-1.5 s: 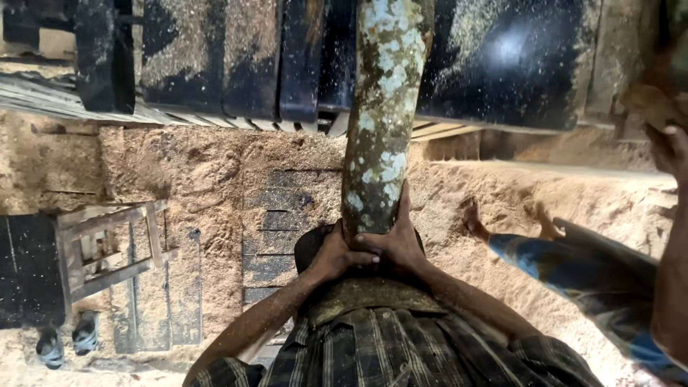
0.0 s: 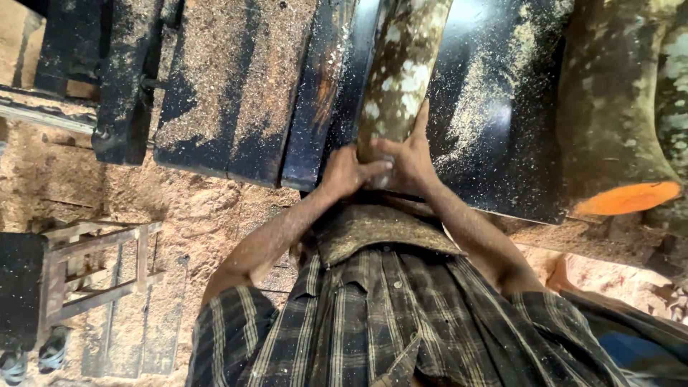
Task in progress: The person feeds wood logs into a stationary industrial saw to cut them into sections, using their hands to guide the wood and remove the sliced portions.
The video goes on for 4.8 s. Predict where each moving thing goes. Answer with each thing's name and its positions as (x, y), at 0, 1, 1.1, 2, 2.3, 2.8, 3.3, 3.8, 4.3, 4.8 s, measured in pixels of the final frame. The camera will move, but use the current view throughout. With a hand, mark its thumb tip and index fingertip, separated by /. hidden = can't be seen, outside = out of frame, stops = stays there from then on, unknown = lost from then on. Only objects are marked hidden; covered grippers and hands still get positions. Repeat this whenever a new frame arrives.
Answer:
slim log with white lichen patches: (400, 75) (401, 47) (405, 45) hidden hidden hidden hidden hidden hidden hidden
thick curved grey-green log: (613, 108) (613, 108) (613, 108) (446, 176) (401, 171) (409, 148) (405, 127) (410, 77) (409, 46) (397, 46)
mottled log with an orange knot: hidden hidden hidden hidden hidden (596, 118) (596, 118) (596, 118) (596, 118) (574, 127)
left hand: (388, 167)/(371, 161) (377, 102)/(377, 94) (388, 100)/(381, 90) (404, 255)/(389, 203) (384, 252)/(365, 205) (387, 242)/(373, 200) (386, 202)/(370, 165) (390, 120)/(375, 103) (335, 37)/(319, 19) (337, 141)/(325, 118)
right hand: (379, 146)/(434, 103) (430, 49)/(423, 40) (439, 28)/(434, 25) (411, 245)/(452, 210) (390, 245)/(433, 208) (394, 232)/(436, 196) (397, 194)/(438, 162) (406, 115)/(449, 88) (413, 47)/(456, 31) (536, 95)/(559, 95)

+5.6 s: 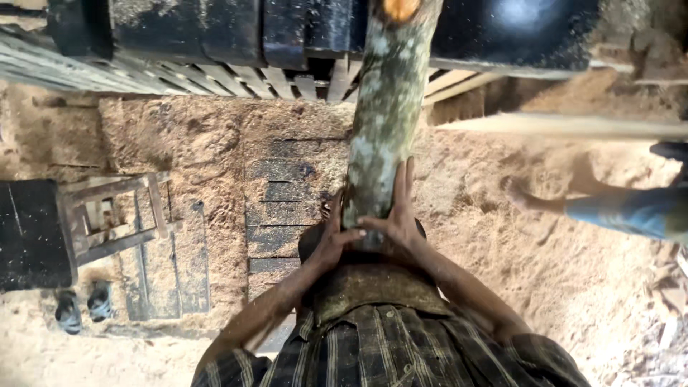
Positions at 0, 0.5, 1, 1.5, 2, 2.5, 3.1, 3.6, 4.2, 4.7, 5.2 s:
mottled log with an orange knot: (387, 118) (375, 99) (375, 63) (380, 20) outside outside stops
smooth brownish log: hidden outside outside outside outside outside (465, 52) (388, 90) (382, 24) outside outside
left hand: (368, 233)/(344, 181) (365, 225)/(341, 175) (368, 197)/(341, 146) (370, 143)/(341, 85) (361, 47)/(347, 15) outside (438, 106)/(405, 62) (378, 173)/(343, 141) (371, 116)/(341, 81) (358, 43)/(332, 24) outside
right hand: (360, 220)/(409, 158) (356, 212)/(403, 147) (357, 183)/(407, 123) (363, 120)/(412, 65) (375, 18)/outside outside (429, 92)/(498, 53) (381, 184)/(420, 135) (377, 129)/(414, 84) (380, 51)/(415, 8) outside

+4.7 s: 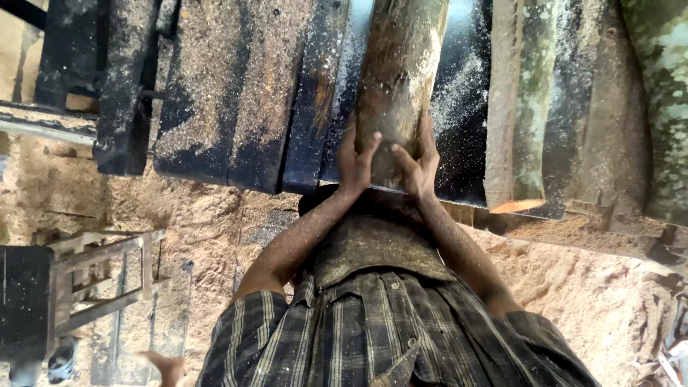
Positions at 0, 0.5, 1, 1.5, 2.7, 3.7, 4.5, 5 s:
mottled log with an orange knot: (523, 102) (523, 102) (511, 103) (411, 199) (374, 124) (363, 60) hidden hidden
smooth brownish log: (398, 86) (403, 49) (401, 56) (401, 56) (401, 56) (513, 79) (441, 163) (365, 118)
long dark metal guide bar: (314, 95) (314, 95) (314, 95) (314, 95) (314, 95) (314, 95) (309, 189) (308, 116)
left hand: (378, 137)/(355, 113) (351, 68)/(348, 52) (377, 140)/(364, 120) (375, 305)/(366, 265) (361, 211)/(339, 172) (349, 118)/(330, 96) (317, 248)/(286, 246) (355, 211)/(331, 175)
right hand: (396, 144)/(429, 112) (422, 69)/(436, 50) (491, 107)/(541, 76) (368, 261)/(428, 222) (374, 237)/(387, 169) (496, 103)/(564, 50) (411, 223)/(472, 184) (329, 164)/(386, 123)

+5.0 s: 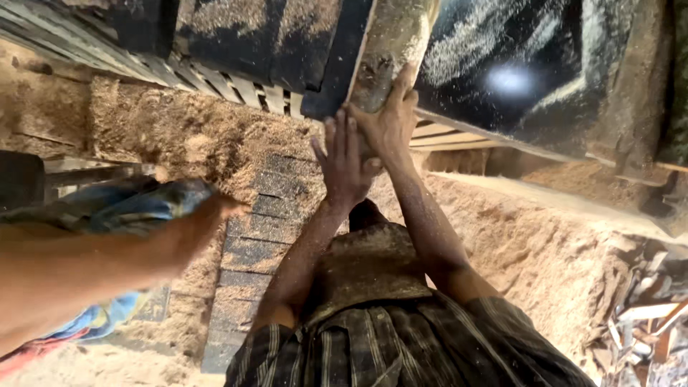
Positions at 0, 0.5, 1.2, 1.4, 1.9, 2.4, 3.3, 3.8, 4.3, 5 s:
smooth brownish log: (392, 59) (388, 13) outside outside outside outside hidden hidden hidden hidden
green lichen-speckled log: outside outside outside outside outside (640, 109) (493, 177) (494, 148) (518, 85) outside
left hand: (375, 161)/(349, 123) (383, 84)/(356, 47) (386, 13)/outside outside (396, 150)/(391, 131) (541, 135)/(535, 68) (423, 244)/(416, 228) (435, 225)/(407, 200) (442, 168)/(429, 167) outside/(453, 12)
right hand: (348, 110)/(415, 66) (354, 35)/outside (429, 38)/(441, 28) outside (666, 177)/(662, 186) (575, 116)/(581, 115) (418, 277)/(465, 217) (421, 243)/(467, 186) (434, 184)/(479, 131) outside

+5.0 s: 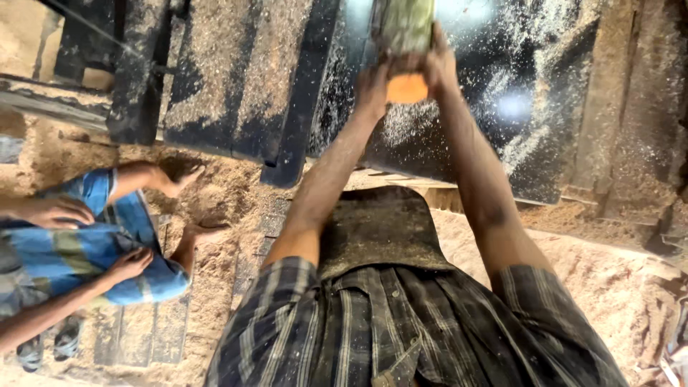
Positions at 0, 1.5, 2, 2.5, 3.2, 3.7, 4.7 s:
green lichen-speckled log: (406, 45) (398, 189) (402, 150) (407, 122) hidden hidden (382, 203)
long dark metal guide bar: (302, 91) (302, 91) (302, 91) (302, 91) (321, 124) (336, 170) (277, 102)
left hand: (395, 61)/(399, 75) (368, 275)/(359, 233) (366, 219)/(361, 190) (368, 144)/(358, 118) (330, 178)/(294, 161) (318, 273)/(306, 255) (365, 340)/(348, 282)
right hand: (418, 54)/(438, 18) (377, 260)/(421, 221) (385, 215)/(429, 180) (396, 144)/(439, 116) (374, 137)/(399, 116) (320, 232)/(342, 194) (348, 272)/(396, 221)

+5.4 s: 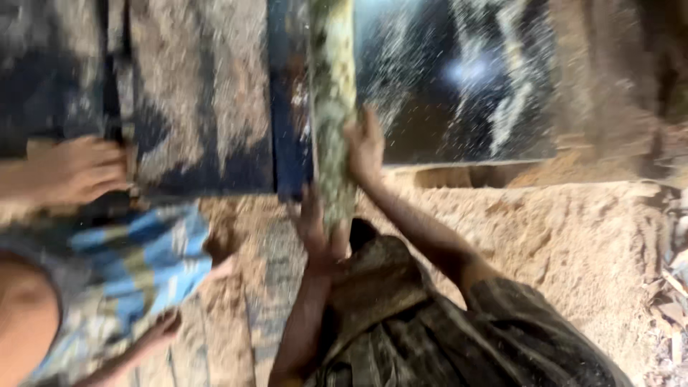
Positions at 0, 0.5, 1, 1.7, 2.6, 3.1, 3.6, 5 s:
green lichen-speckled log: (333, 113) (211, 74) outside hidden hidden hidden hidden hidden
thick bent olive-brown log: hidden hidden hidden (376, 48) (396, 121) (362, 193) (347, 203) (290, 79)
dark mossy log: hidden hidden (584, 129) (539, 110) (494, 114) stops
left hand: (336, 221)/(317, 187) (199, 136)/(198, 139) (373, 176)/(368, 155) (412, 143)/(386, 95) (408, 190)/(357, 144) (334, 254)/(350, 258) (345, 310)/(332, 282) (287, 149)/(287, 162)
right hand: (347, 128)/(368, 106) (300, 102)/(314, 82) (543, 142)/(625, 134) (639, 208)/(624, 205) (425, 179)/(438, 162) (404, 268)/(403, 216) (377, 320)/(392, 256) (322, 153)/(338, 112)

